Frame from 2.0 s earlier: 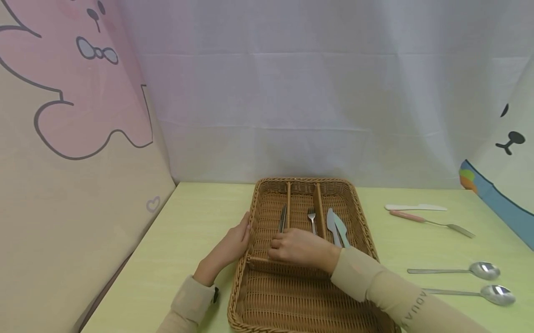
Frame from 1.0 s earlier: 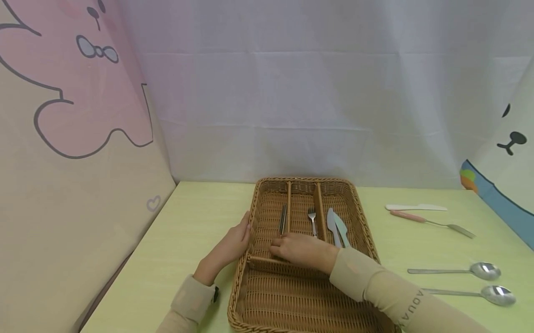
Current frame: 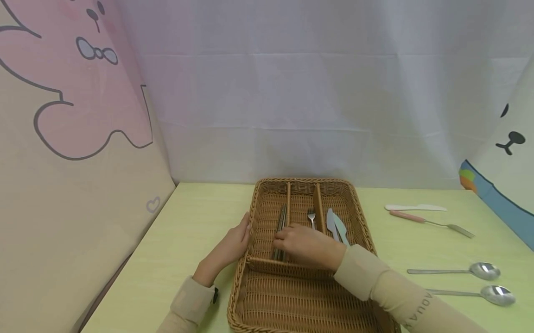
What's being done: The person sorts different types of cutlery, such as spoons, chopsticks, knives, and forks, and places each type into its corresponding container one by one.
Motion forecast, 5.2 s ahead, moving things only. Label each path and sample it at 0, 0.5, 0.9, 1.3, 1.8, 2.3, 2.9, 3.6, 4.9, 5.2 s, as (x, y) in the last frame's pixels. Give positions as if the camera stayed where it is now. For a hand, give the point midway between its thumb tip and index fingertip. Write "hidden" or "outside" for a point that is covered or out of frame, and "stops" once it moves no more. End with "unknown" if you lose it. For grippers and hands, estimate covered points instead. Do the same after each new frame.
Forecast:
long metal spoon: (457, 271) (457, 271) (457, 271) (457, 271) (457, 271) (457, 271) (457, 271) (455, 270) (434, 253) (421, 247)
right hand: (281, 250) (292, 237) (312, 226) (342, 222) (381, 233) (416, 250) (436, 264) (440, 271) (421, 254) (408, 249)

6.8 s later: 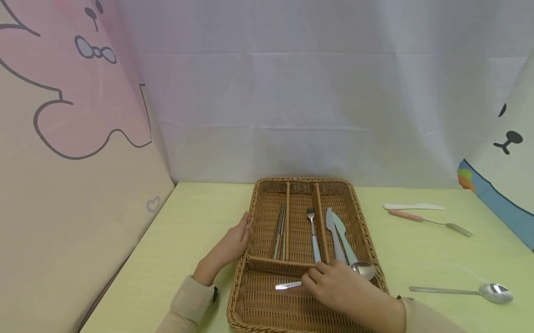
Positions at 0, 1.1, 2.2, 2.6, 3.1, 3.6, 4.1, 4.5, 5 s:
long metal spoon: (328, 278) (326, 298) (330, 303) stops
right hand: (313, 284) (307, 299) (328, 286) (354, 269) (397, 268) (429, 282) (445, 285) (448, 285) (443, 288)

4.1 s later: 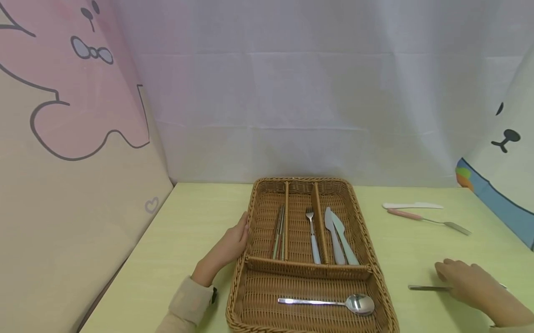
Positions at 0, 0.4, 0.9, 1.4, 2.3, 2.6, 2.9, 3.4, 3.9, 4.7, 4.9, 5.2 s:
long metal spoon: (462, 290) (461, 288) (460, 286) (460, 284) (448, 272) (442, 265) (429, 260) (392, 258) (362, 266) (330, 289) (322, 293) (319, 300)
right hand: (444, 284) (447, 284) (442, 287) (443, 285) (440, 274) (433, 267) (415, 260) (379, 257) (351, 267) (315, 296) (307, 300) (303, 308)

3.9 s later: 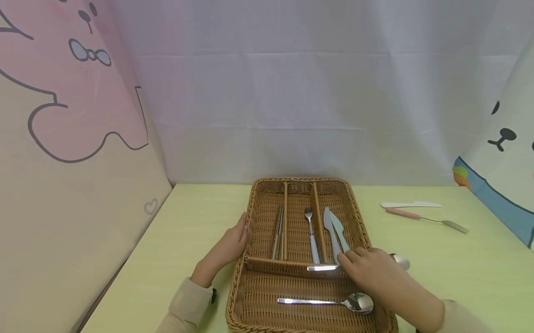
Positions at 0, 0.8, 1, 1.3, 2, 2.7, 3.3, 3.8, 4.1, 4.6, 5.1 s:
long metal spoon: (360, 265) (329, 288) (322, 292) (319, 299) (323, 309) (324, 314) stops
right hand: (350, 266) (314, 295) (307, 300) (303, 308) (314, 330) (312, 326) (325, 282) (352, 240) (367, 228) (385, 222) (397, 216)

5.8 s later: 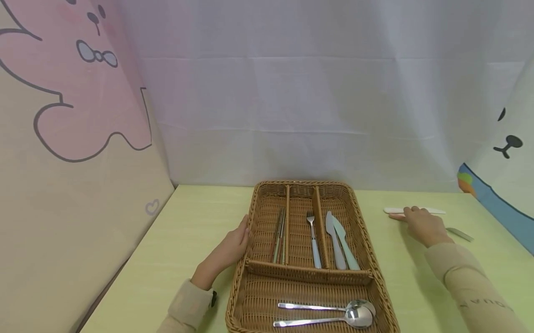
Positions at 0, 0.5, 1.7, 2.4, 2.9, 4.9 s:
pink-handled fork: (431, 225) (430, 225) (434, 223) (405, 206) (371, 202) hidden
right hand: (408, 222) (408, 221) (405, 219) (381, 208) (352, 211) unknown

